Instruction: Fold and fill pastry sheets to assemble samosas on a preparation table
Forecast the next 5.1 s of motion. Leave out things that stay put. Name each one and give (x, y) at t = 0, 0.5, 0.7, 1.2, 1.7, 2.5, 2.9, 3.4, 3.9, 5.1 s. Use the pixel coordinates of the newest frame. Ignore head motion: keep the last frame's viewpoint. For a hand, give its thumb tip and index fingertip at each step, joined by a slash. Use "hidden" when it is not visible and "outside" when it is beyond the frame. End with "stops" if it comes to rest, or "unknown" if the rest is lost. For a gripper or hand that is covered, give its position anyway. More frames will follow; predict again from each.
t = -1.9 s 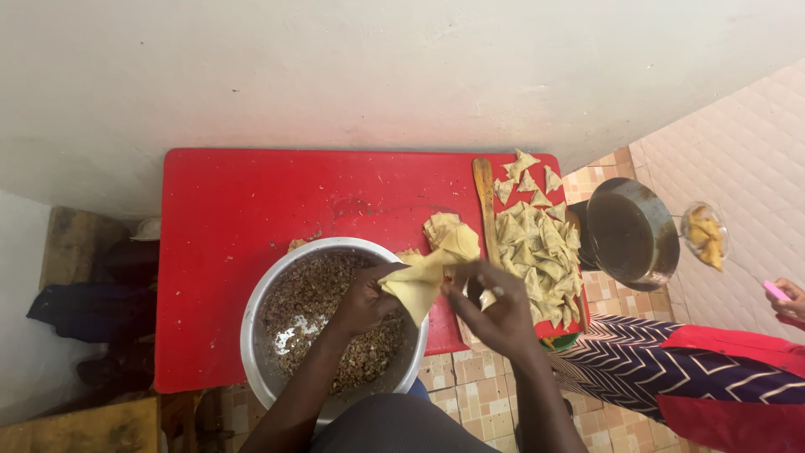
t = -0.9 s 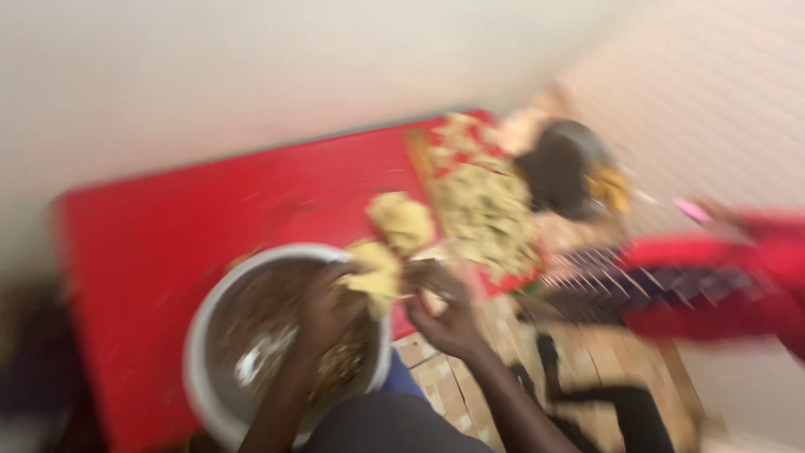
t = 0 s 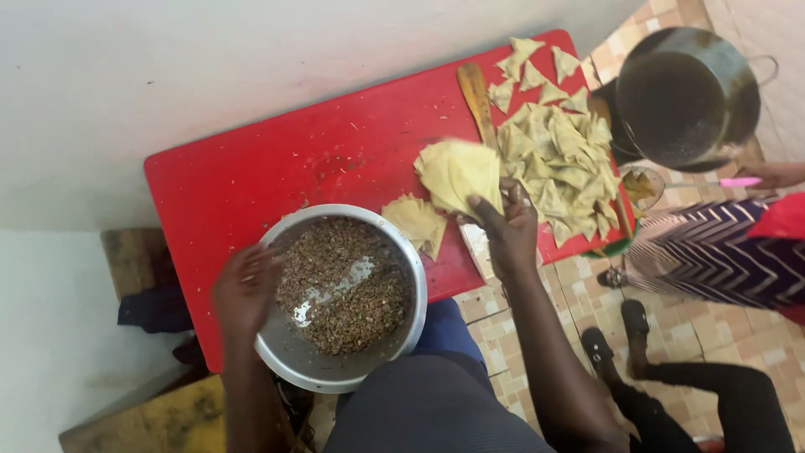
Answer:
metal pot of minced filling: (337, 298) (337, 298) (334, 296) (308, 286) (297, 291) (289, 295) (301, 289) (298, 290) (299, 289) (307, 285)
bunch of pastry sheets: (460, 175) (408, 219) (413, 224) (413, 224) (413, 224) (413, 224) (413, 224) (402, 223) (397, 223) (296, 289)
left hand: (281, 259)/(266, 246) (230, 333)/(204, 323) (266, 315)/(241, 293) (238, 296)/(228, 271) (187, 291)/(195, 274) (219, 276)/(172, 252) (220, 268)/(186, 247) (219, 270)/(205, 249) (217, 273)/(207, 257) (216, 282)/(209, 268)
right hand: (473, 198)/(489, 189) (411, 233)/(429, 237) (427, 226)/(443, 235) (386, 295)/(391, 305) (422, 314)/(423, 323) (408, 281)/(394, 249) (391, 292)/(407, 226) (393, 224)/(427, 208) (393, 229)/(424, 212) (441, 228)/(493, 198)

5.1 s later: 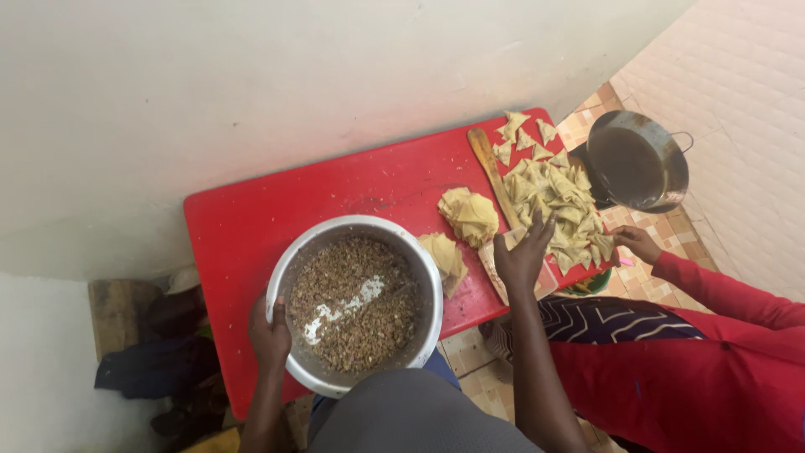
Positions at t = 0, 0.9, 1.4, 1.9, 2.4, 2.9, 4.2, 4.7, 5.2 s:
samosa pastry wrapper: hidden hidden (428, 216) (414, 260) (395, 287) (359, 290) (258, 386) (244, 337) (274, 334)
metal spoon: hidden hidden hidden hidden hidden hidden (425, 219) (430, 243) (362, 289)
left hand: (280, 297)/(269, 285) (277, 304)/(248, 295) (396, 254)/(400, 241) (407, 288)/(404, 260) (406, 324)/(403, 263) (372, 314)/(356, 261) (297, 385)/(266, 373) (281, 341)/(239, 326) (311, 346)/(276, 317)
right hand: (494, 238)/(538, 210) (442, 264)/(443, 260) (432, 243)/(435, 242) (425, 254)/(428, 236) (396, 257)/(390, 245) (356, 247)/(352, 231) (413, 246)/(428, 247) (425, 269)/(439, 263) (376, 285)/(380, 286)

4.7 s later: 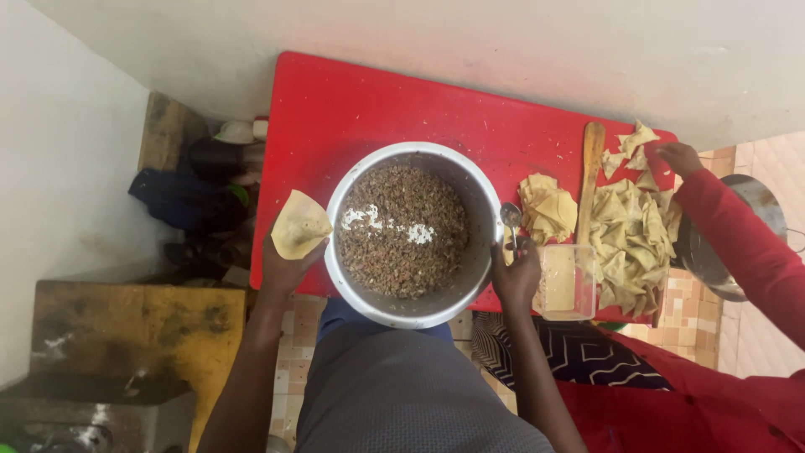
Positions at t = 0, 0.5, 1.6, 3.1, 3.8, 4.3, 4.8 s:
samosa pastry wrapper: (301, 225) (334, 238) (403, 229) (393, 227) (403, 241) (435, 254) (452, 224)
metal spoon: (511, 223) (416, 232) (450, 224) (456, 235) hidden hidden hidden
left hand: (333, 246)/(299, 213) (363, 267)/(342, 223) (398, 262)/(397, 212) (389, 256)/(385, 203) (405, 268)/(403, 222) (439, 285)/(445, 241) (467, 260)/(461, 230)
right hand: (493, 245)/(508, 246) (431, 235)/(434, 238) (469, 247)/(470, 244) (473, 257)/(471, 264) (428, 271)/(431, 275) (451, 228)/(467, 203) (485, 274)/(487, 227)

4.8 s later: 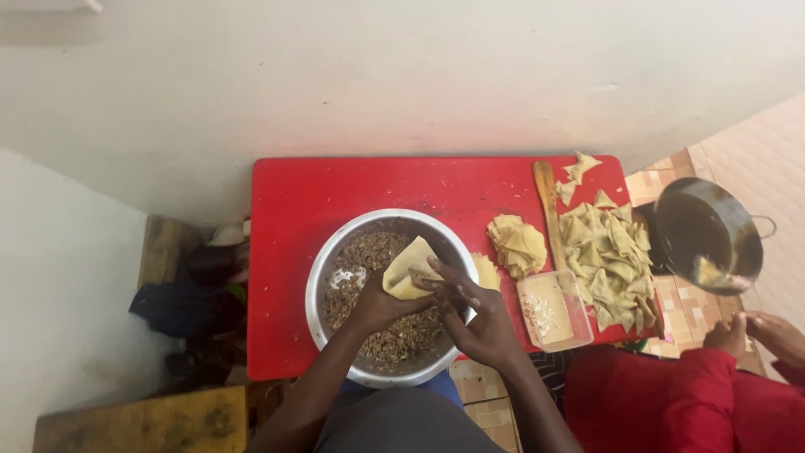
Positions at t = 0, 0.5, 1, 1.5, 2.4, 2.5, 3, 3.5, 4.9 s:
samosa pastry wrapper: (410, 271) (429, 272) (440, 284) (449, 297) (449, 297) (443, 292) (445, 276) (489, 297) (494, 286)
left hand: (434, 301)/(425, 275) (458, 305)/(443, 289) (447, 316)/(444, 302) (466, 322)/(468, 305) (460, 289)/(459, 280) (454, 285)/(452, 275) (461, 279)/(460, 262) (496, 310)/(500, 274) (514, 280)/(504, 280)
right hand: (445, 308)/(433, 265) (459, 312)/(443, 268) (456, 335)/(443, 299) (451, 305)/(466, 272) (535, 309)/(529, 297) (551, 327)/(545, 309) (546, 331)/(538, 326) (579, 300)/(583, 280) (503, 291)/(502, 297)

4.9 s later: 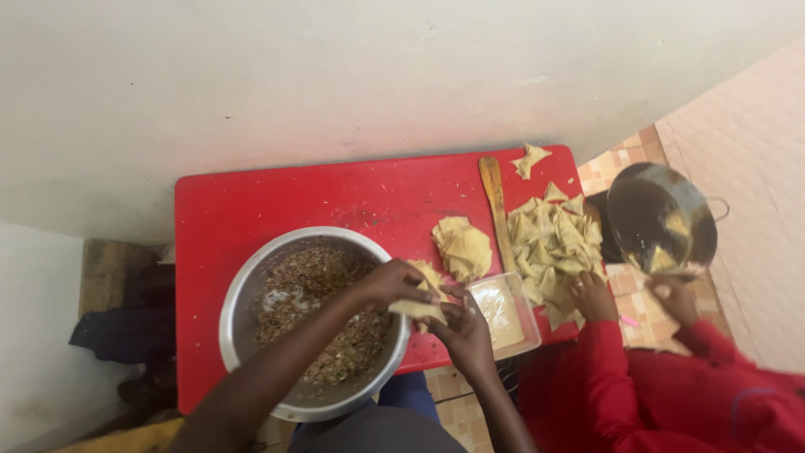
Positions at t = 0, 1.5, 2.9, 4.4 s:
samosa pastry wrapper: (419, 308) (410, 188) stops
samosa pastry wrapper: hidden hidden (355, 310) (294, 323)
left hand: (436, 303)/(428, 301) (310, 309)/(314, 299) (352, 314)/(352, 283) (314, 357)/(294, 296)
right hand: (423, 316)/(425, 320) (423, 309)/(418, 274) (350, 313)/(357, 283) (326, 284)/(344, 291)

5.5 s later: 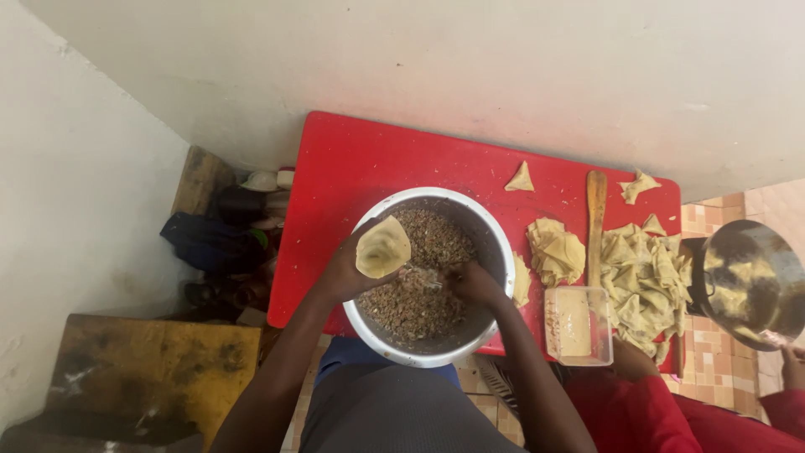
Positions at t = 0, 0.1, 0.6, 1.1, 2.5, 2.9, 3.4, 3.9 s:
samosa pastry wrapper: (382, 248) (387, 248) (417, 263) (388, 254) (414, 265) (397, 260) (410, 269) (421, 250)
metal spoon: (433, 278) (438, 270) (467, 243) (428, 276) (433, 262) (431, 285) (429, 314) (429, 314)
left hand: (396, 278)/(385, 224) (397, 274)/(392, 225) (420, 286)/(425, 244) (398, 278)/(396, 235) (420, 291)/(421, 251) (407, 284)/(401, 235) (413, 295)/(414, 250) (440, 286)/(429, 257)
right hand: (448, 282)/(447, 287) (456, 282)/(458, 282) (472, 265)/(472, 263) (442, 269)/(449, 257) (455, 277)/(453, 270) (477, 277)/(477, 276) (439, 261)/(442, 223) (453, 286)/(442, 270)

